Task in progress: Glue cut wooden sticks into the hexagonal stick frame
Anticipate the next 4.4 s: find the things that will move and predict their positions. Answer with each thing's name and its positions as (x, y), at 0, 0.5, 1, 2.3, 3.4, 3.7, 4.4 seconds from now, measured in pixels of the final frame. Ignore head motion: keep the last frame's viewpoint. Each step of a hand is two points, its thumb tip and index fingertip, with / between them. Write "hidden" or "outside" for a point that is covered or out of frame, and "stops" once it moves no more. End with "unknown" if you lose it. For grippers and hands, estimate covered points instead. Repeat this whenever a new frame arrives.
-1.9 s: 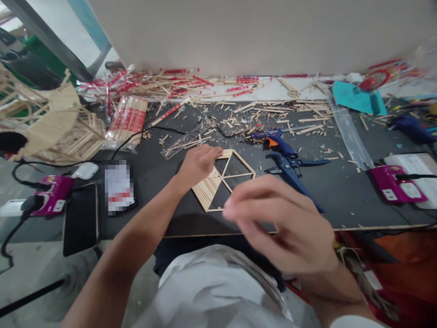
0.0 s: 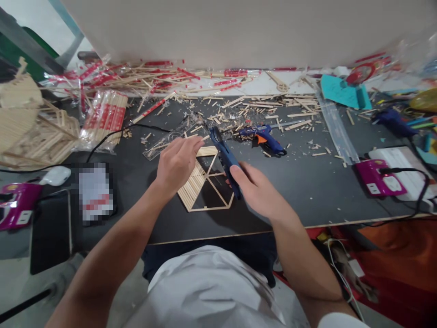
blue-handled cutting shears: (226, 158) (215, 156) (215, 155) (215, 157) (227, 160) (264, 168) (274, 173)
left hand: (202, 144)/(203, 141) (199, 142)/(200, 142) (200, 145)/(202, 144) (204, 148)/(206, 147) (196, 142)/(197, 145) (196, 146)/(198, 150) (195, 144)/(196, 148)
right hand: (231, 165)/(228, 177) (219, 163)/(216, 173) (219, 166)/(216, 173) (220, 168)/(221, 183) (231, 171)/(237, 186) (260, 179)/(274, 170) (270, 152)/(281, 140)

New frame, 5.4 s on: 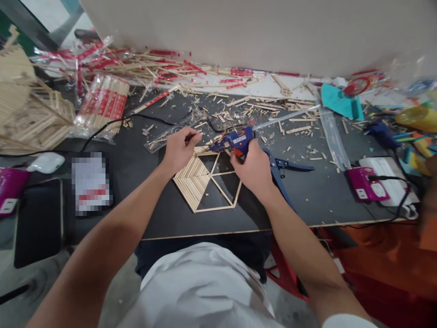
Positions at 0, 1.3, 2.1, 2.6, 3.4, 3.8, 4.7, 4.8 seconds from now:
blue hot glue gun with orange trigger: (238, 141) (232, 145) (254, 140) (253, 141) (268, 131) (267, 135) stops
thin wooden stick: (201, 135) (201, 136) hidden hidden (207, 143) (214, 148) (210, 152) (210, 153)
left hand: (199, 136)/(198, 140) (199, 138)/(199, 141) (200, 139)/(201, 142) (201, 140)/(201, 143) (205, 141)/(206, 145) (213, 147)/(215, 150) (200, 143)/(202, 146) (201, 143)/(202, 146)
right hand: (234, 154)/(241, 149) (235, 157)/(234, 152) (256, 152)/(254, 146) (257, 153)/(254, 147) (257, 146)/(267, 141) (240, 145)/(238, 139) (220, 156)/(218, 157) (219, 156)/(218, 157)

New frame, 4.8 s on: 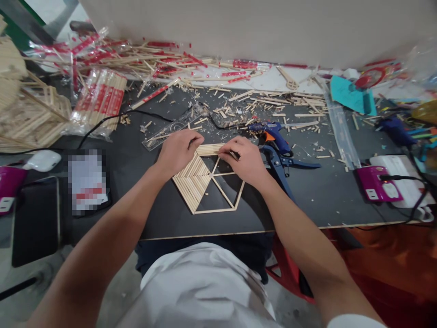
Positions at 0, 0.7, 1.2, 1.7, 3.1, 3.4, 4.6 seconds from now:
left hand: (200, 140)/(202, 144) (202, 140)/(204, 143) (203, 139)/(204, 144) (213, 153)/(207, 147) (205, 144)/(205, 146) (212, 152)/(208, 147) (211, 152)/(208, 147)

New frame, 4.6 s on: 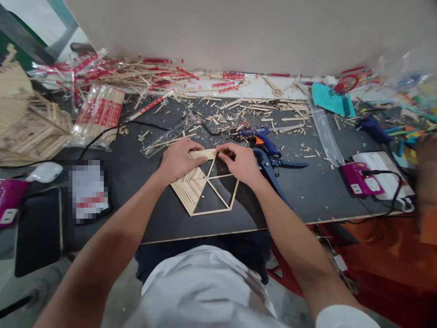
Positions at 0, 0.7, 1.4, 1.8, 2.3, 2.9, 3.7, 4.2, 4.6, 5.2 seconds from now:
blue hot glue gun with orange trigger: (259, 136) (259, 136) (262, 127) (244, 135) (241, 137) (240, 138) (241, 137) (245, 137) (257, 137) (258, 139)
left hand: (206, 157)/(203, 152) (206, 159)/(203, 152) (205, 155)/(205, 154) (207, 159)/(206, 162) (206, 159)/(205, 161) (206, 160)/(204, 162) (206, 160)/(205, 161) (206, 160)/(204, 161) (205, 160)/(204, 161) (207, 160)/(206, 154)
right hand: (219, 155)/(215, 152) (234, 146)/(231, 143) (256, 138)/(267, 132) (244, 147)/(249, 144) (243, 150)/(244, 146) (243, 150)/(243, 147) (243, 149)/(243, 145) (247, 149)/(248, 147) (253, 146)/(263, 138) (216, 158)/(208, 153)

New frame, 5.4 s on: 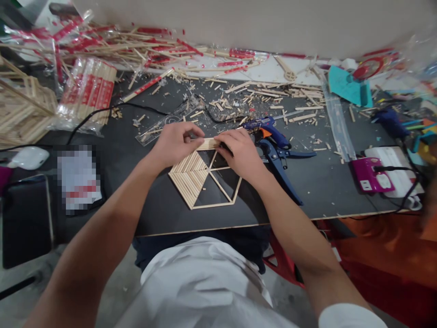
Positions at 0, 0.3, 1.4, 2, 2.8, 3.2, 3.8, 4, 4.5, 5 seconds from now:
left hand: (201, 141)/(201, 138) (200, 142)/(198, 140) (207, 148)/(205, 142) stops
right hand: (218, 146)/(210, 143) (219, 146)/(213, 146) (216, 143)/(213, 143) (226, 147)/(210, 146) (232, 147)/(221, 150) (235, 149)/(223, 152) (234, 141)/(233, 137) (226, 143)/(226, 143) (224, 143)/(221, 147) (247, 129)/(245, 139)

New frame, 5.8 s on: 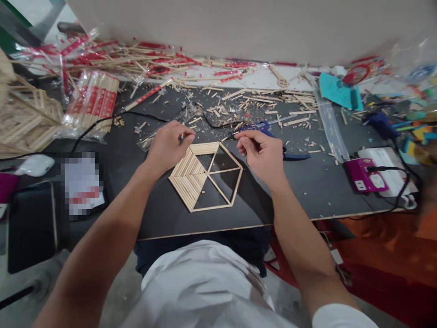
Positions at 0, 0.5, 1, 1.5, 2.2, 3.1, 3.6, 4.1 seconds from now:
left hand: (191, 137)/(194, 137) (204, 147)/(203, 145) (211, 153)/(208, 146) (208, 152)/(207, 146) (170, 125)/(174, 123) (168, 129)/(171, 130) (173, 134)/(172, 139) (178, 129)/(181, 132)
right hand: (241, 136)/(235, 140) (243, 136)/(245, 135) (246, 133)/(243, 140) (233, 145)/(234, 146) (249, 133)/(241, 135) (251, 128)/(257, 128) (295, 118)/(265, 144) (239, 137)/(239, 143)

